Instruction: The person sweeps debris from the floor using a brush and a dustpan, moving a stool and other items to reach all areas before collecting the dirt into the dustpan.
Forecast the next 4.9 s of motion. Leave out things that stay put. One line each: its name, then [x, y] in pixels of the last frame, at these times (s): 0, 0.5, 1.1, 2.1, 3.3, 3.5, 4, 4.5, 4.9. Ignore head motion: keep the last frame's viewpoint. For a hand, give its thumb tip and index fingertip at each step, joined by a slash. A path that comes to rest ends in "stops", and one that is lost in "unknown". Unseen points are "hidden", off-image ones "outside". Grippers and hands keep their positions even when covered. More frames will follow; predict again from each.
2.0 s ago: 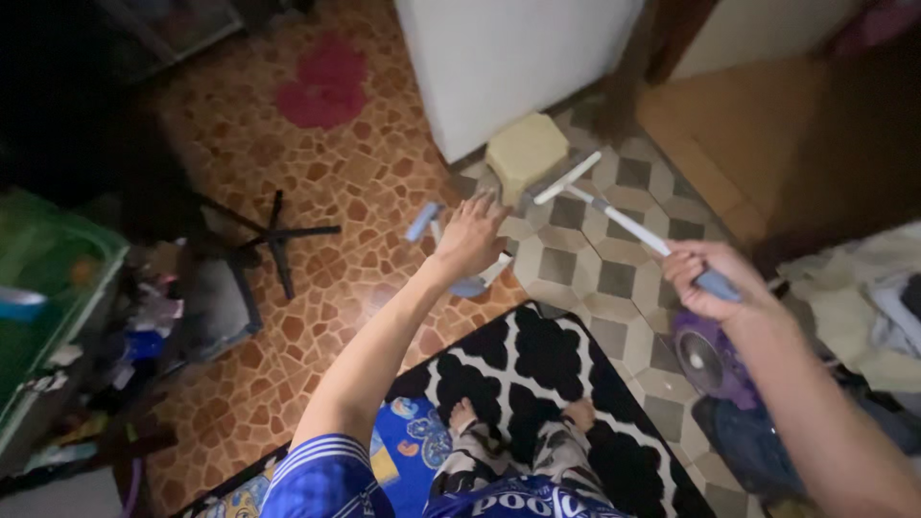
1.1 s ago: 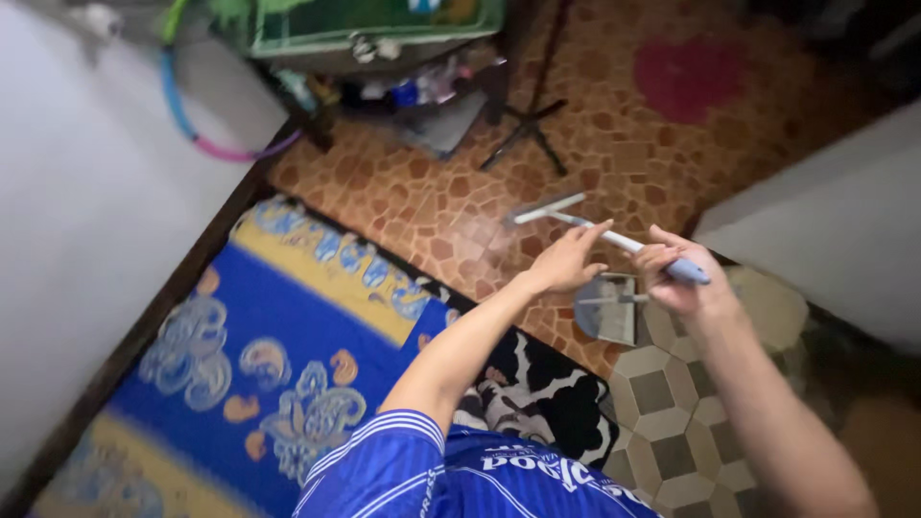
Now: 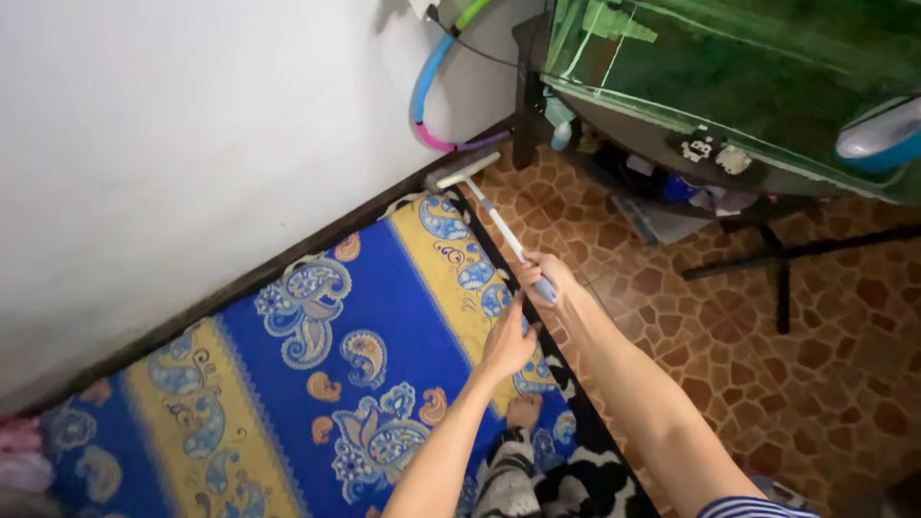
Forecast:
white broom with blue grip: [504, 230] [580, 298] [604, 284] [665, 389] [706, 436] [706, 441] outside [789, 357] [749, 413]
left hand: [538, 328]/[521, 288] [587, 364]/[588, 323] [621, 378]/[626, 320] [669, 466]/[681, 439] [700, 506]/[698, 486] [687, 499]/[708, 473] outside [715, 475]/[743, 435] [724, 499]/[747, 457]
right hand: [526, 251]/[528, 261] [619, 346]/[620, 351] [625, 338]/[625, 352] [688, 487]/[677, 478] [707, 504]/outside [712, 509]/outside outside [808, 409]/[797, 412] [768, 475]/[761, 482]

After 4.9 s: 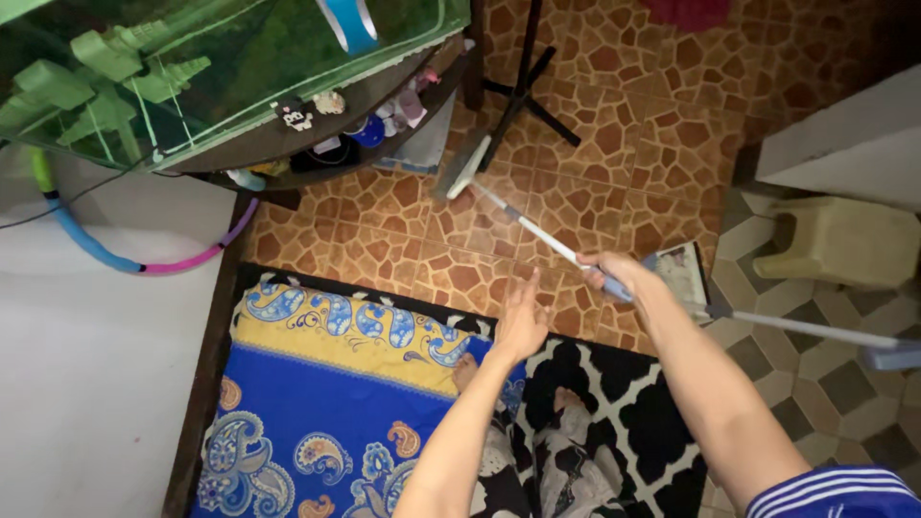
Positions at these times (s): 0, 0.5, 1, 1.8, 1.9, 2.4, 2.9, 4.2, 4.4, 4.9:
white broom with blue grip: [535, 230] [611, 293] [607, 253] [546, 308] [588, 323] [612, 342] [691, 395] outside outside outside
left hand: [546, 310]/[533, 269] [592, 335]/[584, 289] [621, 331]/[628, 293] [584, 356]/[579, 321] [627, 372]/[626, 345] [649, 413]/[650, 376] [671, 447]/[670, 412] outside outside outside
right hand: [578, 257]/[580, 265] [661, 345]/[657, 352] [640, 290]/[644, 303] [589, 349]/[586, 353] [638, 368]/[637, 384] [655, 413]/[645, 413] [741, 462]/[730, 453] outside outside outside

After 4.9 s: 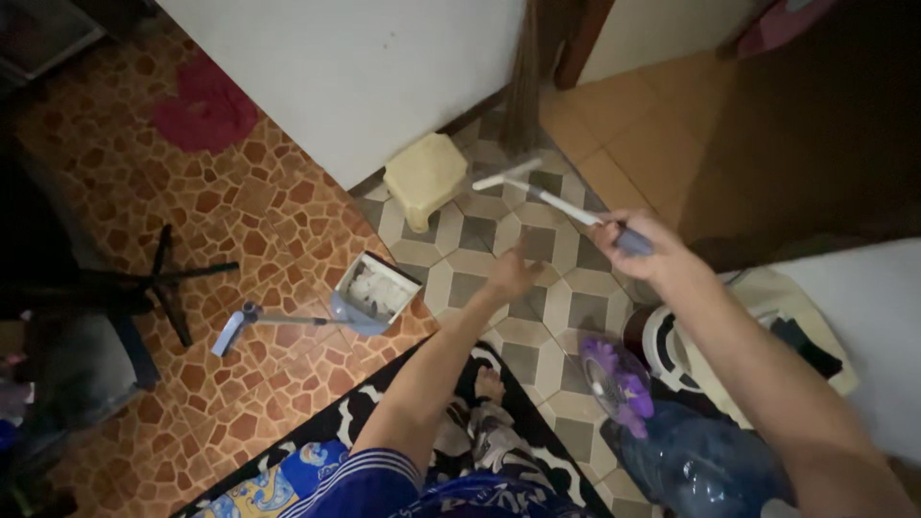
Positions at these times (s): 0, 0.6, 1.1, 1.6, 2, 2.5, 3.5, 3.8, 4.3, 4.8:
white broom with blue grip: [561, 206] [517, 163] [558, 148] [545, 181] [566, 174] [584, 172] [672, 221] [646, 256] [591, 264] [532, 228]
cream plastic stool: [426, 177] [426, 177] [426, 177] [443, 180] [441, 187] [439, 184] [460, 219] [456, 234] [451, 270] [443, 307]
left hand: [544, 265]/[525, 225] [523, 172]/[520, 169] [449, 184]/[444, 183] [417, 200]/[412, 207] [405, 204]/[412, 204] [407, 202]/[416, 191] [403, 246]/[417, 241] [399, 252]/[411, 248] [398, 279]/[413, 302] [390, 317]/[405, 343]
right hand: [603, 218]/[592, 228] [525, 222]/[535, 190] [536, 190]/[542, 190] [530, 201]/[543, 189] [550, 190]/[552, 172] [565, 195]/[573, 180] [674, 233]/[668, 226] [688, 296]/[690, 296] [587, 301]/[594, 301] [544, 265]/[551, 264]

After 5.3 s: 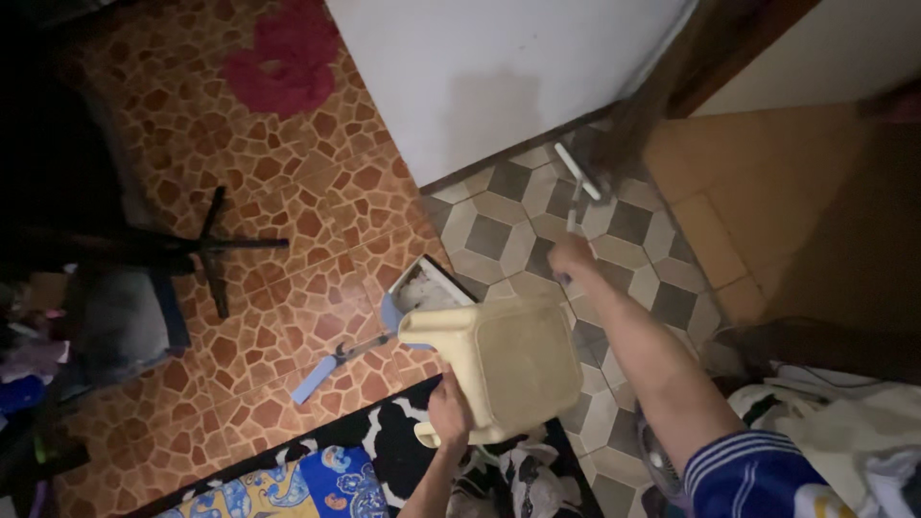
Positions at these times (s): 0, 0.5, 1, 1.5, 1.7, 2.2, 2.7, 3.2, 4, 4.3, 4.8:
white broom with blue grip: [573, 223] [576, 268] [594, 267] [546, 231] [587, 269] [649, 286] [603, 378] [667, 380] [659, 306] [657, 257] [658, 171]
cream plastic stool: [504, 367] [499, 369] [493, 352] [491, 342] [492, 352] [480, 402] [464, 409] [461, 410] [500, 332] [505, 269] [514, 209]
left hand: [445, 365]/[463, 384] [446, 362]/[462, 377] [441, 354]/[460, 380] [437, 348]/[440, 351] [432, 356]/[447, 374] [418, 408]/[443, 426] [398, 414]/[424, 441] [393, 417]/[416, 426] [435, 346]/[449, 345] [451, 292]/[463, 302] [466, 221]/[470, 222]
right hand: [555, 253]/[557, 257] [627, 327]/[622, 319] [673, 311]/[662, 298] [591, 261]/[587, 258] [646, 304]/[633, 294] [692, 340]/[693, 334] [637, 461]/[639, 460] [656, 422]/[664, 414] [674, 352]/[670, 360] [674, 247]/[670, 247] [680, 123]/[668, 118]

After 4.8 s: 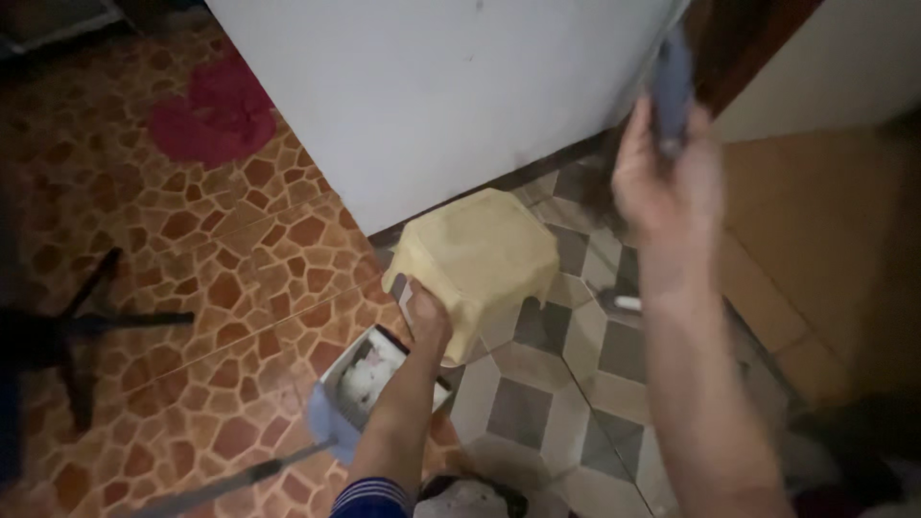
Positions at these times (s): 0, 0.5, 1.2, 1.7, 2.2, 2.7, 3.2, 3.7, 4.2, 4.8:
white broom with blue grip: [662, 180] [567, 169] [518, 193] [519, 194] [638, 223] [664, 372] [637, 449] outside [54, 467] [183, 436]
blue and white long-handled dustpan: [367, 386] [367, 386] [367, 386] [367, 386] [367, 386] [367, 386] [313, 388] [210, 457] outside outside
cream plastic stool: [475, 263] [477, 257] [472, 246] [476, 246] [476, 236] stops
left hand: [411, 278]/[419, 281] [420, 272]/[434, 272] [421, 256]/[432, 249] [428, 251]/[440, 241] [451, 291]/[436, 280] [209, 402]/[141, 324] [56, 469]/[49, 447] outside outside unknown
right hand: [689, 101]/[669, 94] [578, 109]/[558, 99] [522, 152]/[502, 150] [528, 157]/[512, 153] [657, 186]/[636, 182] [693, 339]/[688, 341] outside outside outside [218, 498]/[221, 509]

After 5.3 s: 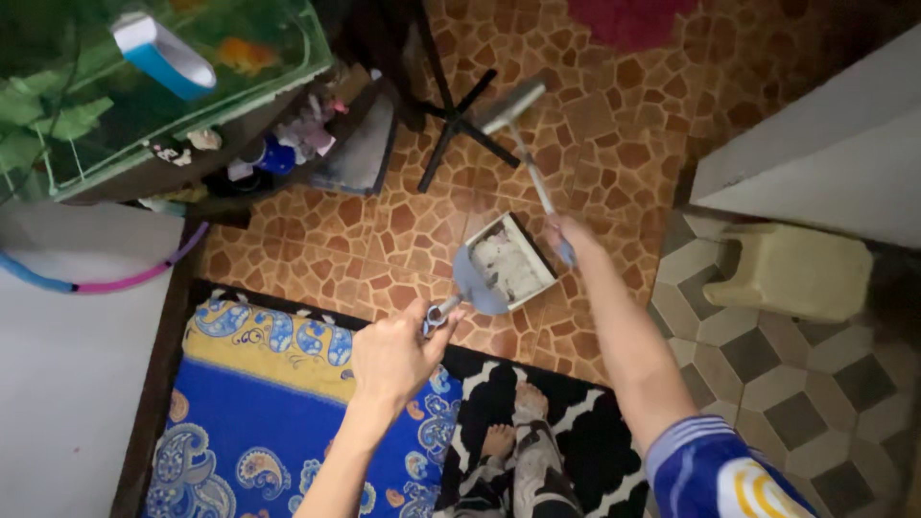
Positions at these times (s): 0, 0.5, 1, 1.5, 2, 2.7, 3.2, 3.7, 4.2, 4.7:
white broom with blue grip: [538, 184] [628, 211] [658, 274] [608, 351] [628, 415] [476, 290] [642, 439] [512, 404] [603, 469] [679, 470]
blue and white long-handled dustpan: [504, 265] [504, 252] [508, 251] [508, 283] [486, 294] [453, 301] [463, 293] [545, 225] [570, 235] [574, 235]
left hand: [458, 312]/[425, 320] [469, 302]/[435, 307] [459, 312]/[429, 314] [419, 372]/[387, 372] [400, 397]/[368, 394] [347, 410]/[318, 414] [360, 411]/[324, 414] [434, 364]/[403, 353] [443, 372]/[415, 366] [453, 364]/[423, 362]
right hand: [546, 208]/[549, 214] [651, 267]/[646, 273] [667, 313]/[666, 323] [601, 417]/[595, 421] [641, 477]/[637, 494] [504, 321]/[504, 335] [653, 494]/[655, 510] [540, 467]/[533, 464] outside outside

